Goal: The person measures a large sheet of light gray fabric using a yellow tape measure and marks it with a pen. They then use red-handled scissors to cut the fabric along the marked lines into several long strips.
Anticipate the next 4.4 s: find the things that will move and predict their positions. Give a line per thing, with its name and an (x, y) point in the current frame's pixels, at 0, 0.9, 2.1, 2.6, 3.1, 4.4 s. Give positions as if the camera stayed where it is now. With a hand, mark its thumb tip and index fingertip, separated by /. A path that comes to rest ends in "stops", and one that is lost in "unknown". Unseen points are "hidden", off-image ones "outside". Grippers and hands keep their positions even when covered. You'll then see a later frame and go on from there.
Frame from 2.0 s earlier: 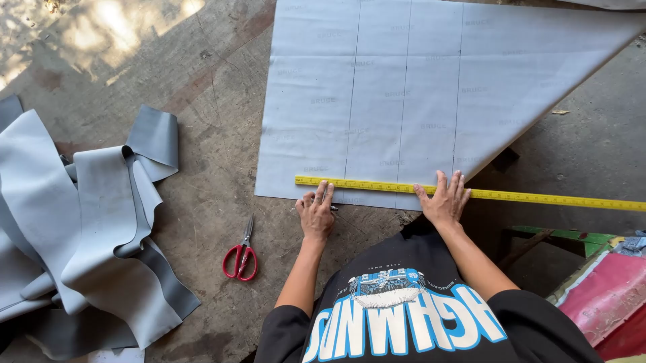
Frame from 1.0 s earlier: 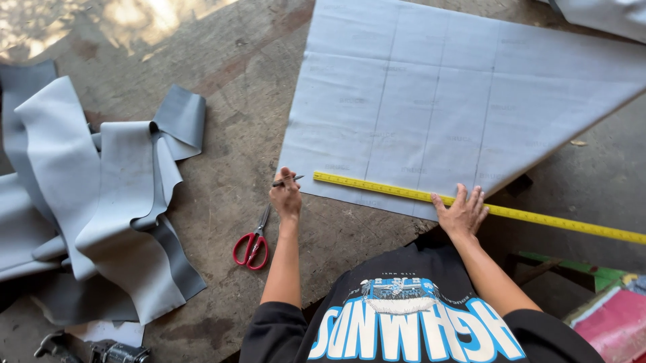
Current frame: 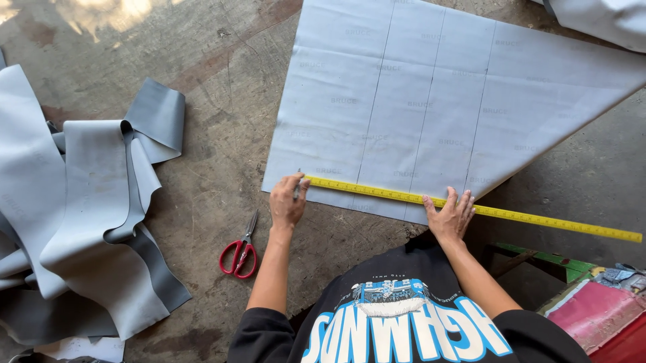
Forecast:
yellow measuring tape strip: (472, 209) (488, 99) (483, 105) (481, 105) (426, 135) (316, 116)
pen: (298, 184) (342, 90) (317, 77) (317, 77) (306, 261) (273, 268)
left hand: (308, 179)/(305, 178) (348, 101)/(348, 83) (317, 73)/(321, 69) (322, 77)/(326, 70) (315, 261)/(311, 254) (287, 266)/(283, 260)
right hand: (424, 197)/(449, 189) (441, 96)/(457, 88) (442, 100)/(454, 94) (441, 101)/(454, 92) (377, 188)/(381, 159) (315, 124)/(325, 98)

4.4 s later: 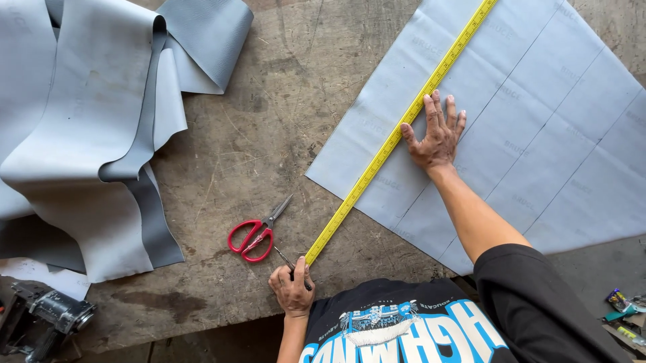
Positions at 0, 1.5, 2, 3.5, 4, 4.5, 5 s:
yellow measuring tape strip: (409, 117) (412, 113) (412, 118) (445, 74) (455, 65) (417, 115) (386, 154)
pen: (288, 262) (288, 260) (314, 233) outside outside (350, 191) (324, 227)
left hand: (304, 266)/(301, 258) (304, 266)/(302, 258) (326, 225)/(329, 218) (488, 3)/(486, 0) outside (350, 197)/(354, 196) (311, 268)/(295, 263)
right hand: (403, 126)/(427, 97) (403, 126)/(428, 97) (403, 126)/(427, 100) (406, 128)/(430, 100) (413, 123)/(438, 97) (407, 126)/(430, 101) (400, 187)/(412, 155)

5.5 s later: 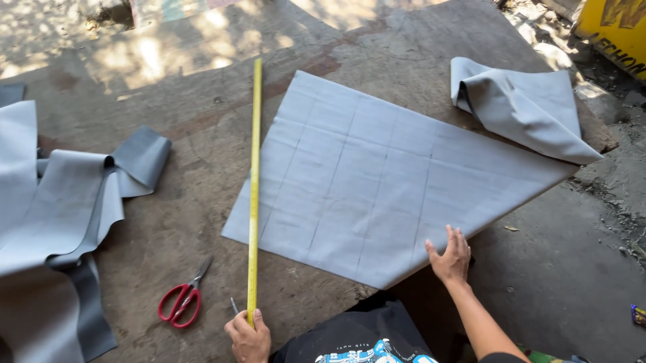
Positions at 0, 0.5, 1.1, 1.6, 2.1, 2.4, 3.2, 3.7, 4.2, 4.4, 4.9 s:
large light gray fabric sheet: (394, 182) (399, 179) (346, 126) (308, 123) (347, 135) (374, 143) (376, 145) (377, 137) (360, 148) (350, 138) (366, 148)
yellow measuring tape strip: (254, 197) (273, 189) (229, 180) (233, 169) (238, 206) (268, 196) (289, 205) (250, 203) (209, 164) (216, 173) (207, 187)
pen: (235, 308) (268, 316) (241, 308) (224, 303) (228, 298) (276, 305) (292, 335) (235, 342) hidden hidden hidden
left hand: (256, 309)/(245, 312) (285, 316)/(275, 324) (248, 321)/(240, 330) (261, 307)/(249, 309) (262, 301)/(249, 301) (303, 310)/(290, 309) (314, 337)/(302, 337) (266, 345)/(253, 344) (218, 306)/(200, 301) (233, 304)/(215, 299) (232, 309)/(215, 304)
right hand: (425, 242)/(446, 224) (335, 226)/(331, 199) (276, 126)/(289, 109) (266, 100)/(281, 84) unknown

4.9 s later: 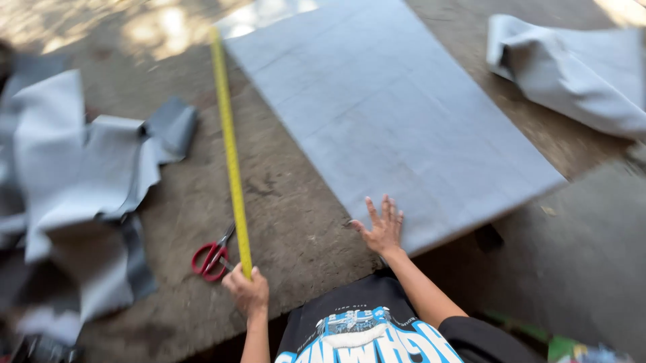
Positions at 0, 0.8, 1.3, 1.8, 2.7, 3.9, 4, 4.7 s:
large light gray fabric sheet: (389, 121) (418, 119) (417, 117) (396, 122) (405, 125) (420, 131) (420, 131) (417, 123)
red-handled scissors: (215, 254) (215, 254) (221, 253) (245, 274) (340, 281) (358, 254) (360, 249) (365, 238)
left hand: (254, 270)/(239, 265) (241, 254)/(234, 248) (229, 263)/(214, 262) (266, 273)/(258, 278) (358, 301)/(341, 290) (363, 272)/(356, 275) (364, 266)/(359, 270) (369, 254)/(363, 254)
right hand: (356, 224)/(370, 199) (445, 230)/(451, 214) (383, 214)/(393, 193) (407, 235)/(416, 212) (385, 246)/(391, 218) (388, 233)/(388, 234) (390, 232)/(388, 233) (390, 204)/(383, 210)

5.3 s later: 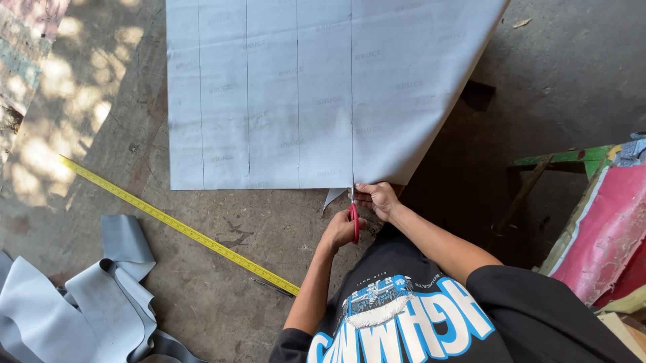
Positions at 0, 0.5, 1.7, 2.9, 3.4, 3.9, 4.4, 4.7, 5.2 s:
large light gray fabric sheet: (318, 86) (321, 89) (338, 81) (349, 83) (352, 78) (351, 75) (328, 81) (296, 128) (290, 168)
red-handled scissors: (353, 211) (357, 212) (376, 198) (383, 183) (386, 177) (256, 162) (208, 165) (175, 205) (246, 291)
left hand: (366, 225)/(360, 225) (365, 229)/(368, 232) (387, 212)/(387, 219) (399, 201)/(392, 209) (393, 195)/(386, 203) (270, 175)/(266, 178) (216, 172)/(200, 175) (185, 213)/(170, 214) (250, 281)/(240, 291)
right hand: (354, 184)/(355, 188) (356, 187)/(358, 192) (377, 193)/(391, 204) (386, 200)/(400, 205) (389, 202)/(403, 208) (399, 203)/(405, 208) (410, 188)/(415, 193) (392, 225)/(403, 230) (359, 150)/(365, 121)

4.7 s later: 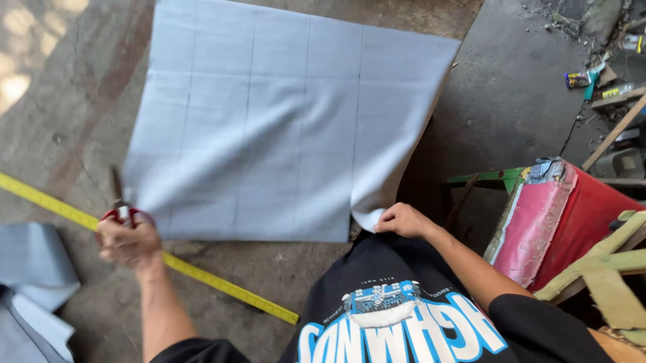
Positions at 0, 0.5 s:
large light gray fabric sheet: (288, 126) (267, 170)
red-handled scissors: (122, 209) (216, 308)
left hand: (135, 218)/(116, 219) (221, 296)/(209, 309)
right hand: (375, 228)/(386, 234) (340, 155)/(346, 128)

